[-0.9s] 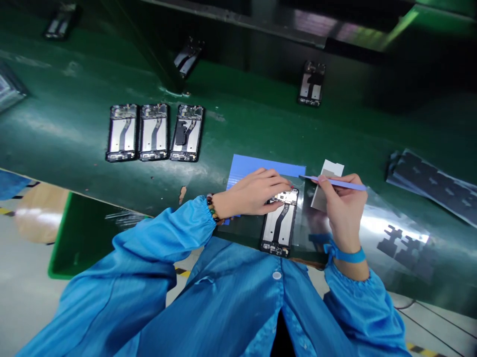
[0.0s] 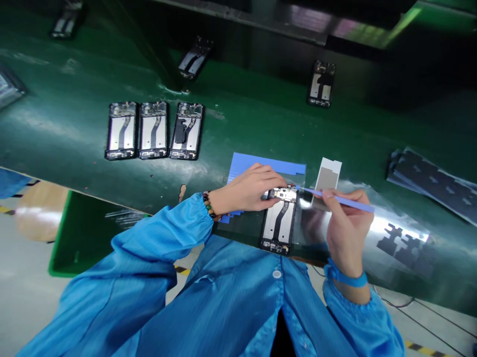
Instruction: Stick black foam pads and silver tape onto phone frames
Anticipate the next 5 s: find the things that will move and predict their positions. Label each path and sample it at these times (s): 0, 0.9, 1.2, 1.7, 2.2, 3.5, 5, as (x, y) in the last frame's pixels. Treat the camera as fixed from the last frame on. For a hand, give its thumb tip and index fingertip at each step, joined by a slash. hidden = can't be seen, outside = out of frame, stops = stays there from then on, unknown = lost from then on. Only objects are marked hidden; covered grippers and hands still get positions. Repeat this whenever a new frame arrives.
blue tweezers: (335, 199) (320, 209) (369, 202) (377, 178) (382, 179) (307, 258) (205, 149)
black and silver phone frame: (279, 219) (280, 217) (279, 217) (278, 221) (278, 221) (280, 216) (277, 195)
left hand: (278, 198)/(286, 189) (278, 198)/(280, 199) (276, 198)/(281, 198) (307, 198)/(311, 188) (319, 196)/(326, 179) (261, 250)/(266, 248) (189, 172)/(185, 162)
right hand: (322, 190)/(337, 200) (308, 200)/(322, 209) (352, 192)/(368, 202) (366, 168)/(380, 177) (368, 172)/(380, 183) (292, 249)/(303, 259) (197, 148)/(205, 152)

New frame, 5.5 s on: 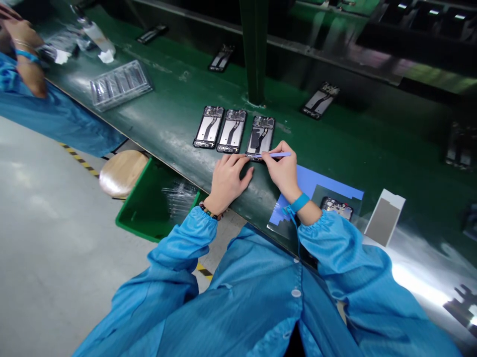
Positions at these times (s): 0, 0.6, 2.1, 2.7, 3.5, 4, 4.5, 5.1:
blue tweezers: (271, 155) outside outside (391, 251) (384, 246) (431, 265) (428, 265) (425, 262)
black and silver phone frame: (335, 211) (335, 211) (335, 211) (337, 235) (335, 233) (331, 242) (349, 98) (388, 117)
black and silver phone frame: (320, 99) (320, 99) (320, 99) (320, 99) (320, 99) (320, 99) (320, 99) (441, 104)
black foam pad: hidden hidden outside (348, 224) (342, 222) (341, 231) (349, 94) hidden
left hand: (252, 168)/(250, 159) (281, 173)/(282, 168) (402, 280)/(418, 266) (331, 215)/(346, 209) (330, 215)/(341, 214) (322, 273)/(330, 273) (317, 107)/(327, 108) (410, 115)/(401, 108)
right hand: (264, 153)/(273, 158) outside outside (376, 234)/(389, 252) (367, 230)/(382, 246) (418, 247)/(433, 267) (417, 248)/(423, 263) (413, 246)/(416, 257)

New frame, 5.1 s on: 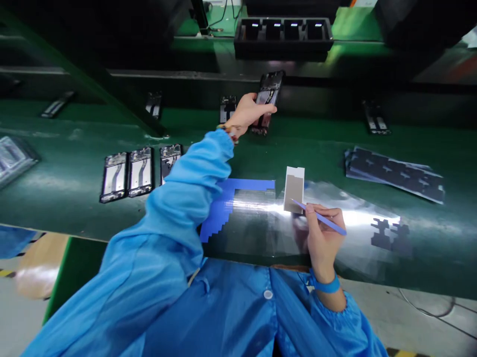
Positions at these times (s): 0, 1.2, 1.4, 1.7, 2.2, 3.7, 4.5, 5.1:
blue tweezers: (319, 217) (324, 177) (336, 179) (296, 246) (279, 275) (286, 215) (286, 212) (322, 218)
black and silver phone frame: (267, 101) (255, 237) stops
left hand: (273, 109)/(269, 105) (294, 200)/(294, 179) (288, 199)/(290, 180) (244, 260)/(245, 250) (242, 270)/(243, 269) (243, 237)/(244, 223) (253, 223)/(257, 214) (250, 222)/(254, 216)
right hand: (307, 209)/(316, 215) (309, 171)/(323, 176) (324, 173)/(341, 183) (284, 241)/(300, 250) (263, 267)/(277, 276) (274, 211)/(289, 215) (274, 209)/(286, 212) (307, 212)/(320, 217)

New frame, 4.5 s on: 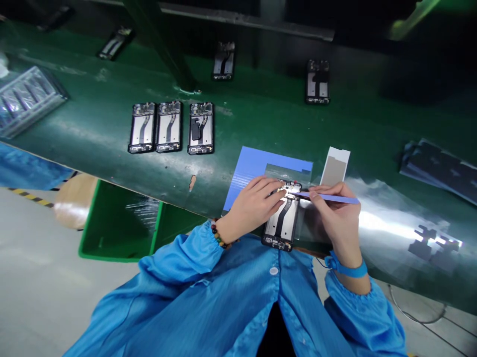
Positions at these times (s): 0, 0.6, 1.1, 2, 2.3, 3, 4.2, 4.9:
blue tweezers: (326, 197) (367, 212) outside (368, 228) (329, 217) (326, 216) (370, 217) (366, 214)
black and silver phone frame: (282, 215) (280, 214) (277, 210) (280, 213) (282, 215) (283, 215) (291, 214) (348, 77)
black foam pad: (422, 243) (422, 243) (418, 242) (320, 208) (289, 202) (289, 202) (298, 197) (351, 70)
left hand: (282, 202)/(288, 193) (278, 200)/(284, 195) (384, 278)/(388, 256) (286, 197)/(291, 182) (280, 196)/(283, 184) (280, 196)/(283, 183) (275, 219)/(295, 223) unknown
right hand: (312, 191)/(324, 197) (349, 201)/(362, 210) (465, 250)/outside (354, 219)/(369, 233) (316, 205)/(328, 219) (313, 205)/(327, 219) (361, 204)/(369, 217) (364, 201)/(359, 209)

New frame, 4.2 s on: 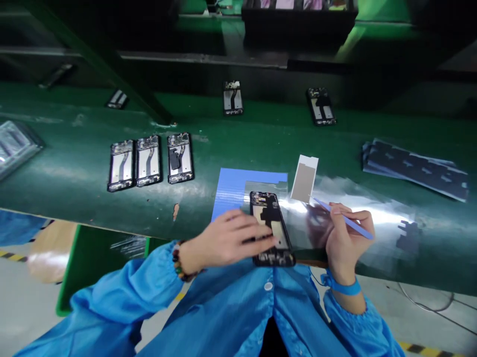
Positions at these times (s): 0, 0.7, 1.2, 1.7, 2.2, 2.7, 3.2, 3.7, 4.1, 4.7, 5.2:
blue tweezers: (343, 217) (339, 215) (334, 209) (335, 208) (349, 204) (341, 205) (306, 213) (249, 226) (315, 202) (317, 203) (351, 212)
black and silver phone frame: (270, 229) (301, 101) stops
black and silver phone frame: (233, 98) hidden hidden (253, 230) (266, 234) (273, 245) (278, 231) (279, 228) (280, 231) (284, 228) (282, 218)
black foam pad: (272, 212) (302, 95) stops
right hand: (333, 207)/(343, 217) (334, 204)/(333, 211) (329, 202)/(330, 207) (327, 201)/(330, 206) (343, 199)/(329, 194) (336, 199)/(338, 199) (291, 208)/(302, 211) (236, 224)/(245, 228) (300, 198)/(316, 202) (304, 199)/(318, 204) (343, 206)/(353, 211)

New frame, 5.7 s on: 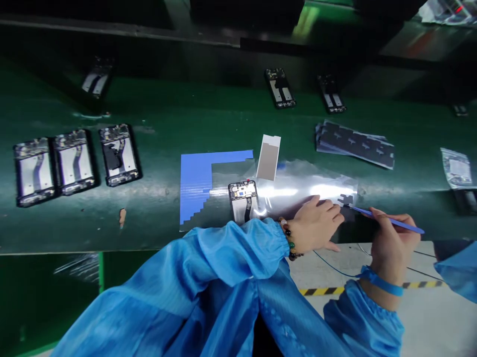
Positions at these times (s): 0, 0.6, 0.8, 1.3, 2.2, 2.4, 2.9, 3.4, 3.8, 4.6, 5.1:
blue tweezers: (385, 219) (299, 200) (284, 197) (275, 198) (304, 194) (304, 193) (308, 191) (294, 191) (248, 214) (279, 241) (280, 242)
black and silver phone frame: (244, 205) (247, 216) stops
white sheet of silver tape: (268, 158) (268, 158) (268, 158) (268, 158) (268, 158) (273, 158) (246, 150) (220, 231) (221, 231) (219, 219) (219, 219)
black foam pad: (347, 207) (268, 199) (253, 201) stops
left hand: (342, 247)/(336, 217) (244, 200)/(246, 185) (239, 200)/(241, 186) (240, 199)/(243, 186) (258, 178)/(260, 169) (276, 158)/(274, 131) (253, 150)/(252, 113) (224, 232)/(219, 211) (227, 246)/(224, 229) (241, 261)/(240, 252) (242, 252)/(245, 252)
right hand: (369, 209)/(385, 218) (288, 197)/(301, 202) (271, 194)/(283, 198) (263, 193)/(277, 200) (293, 185)/(306, 191) (294, 185)/(305, 192) (301, 183)/(310, 189) (282, 187)/(293, 188) (235, 211)/(249, 214) (267, 238)/(281, 242) (265, 240)/(279, 243)

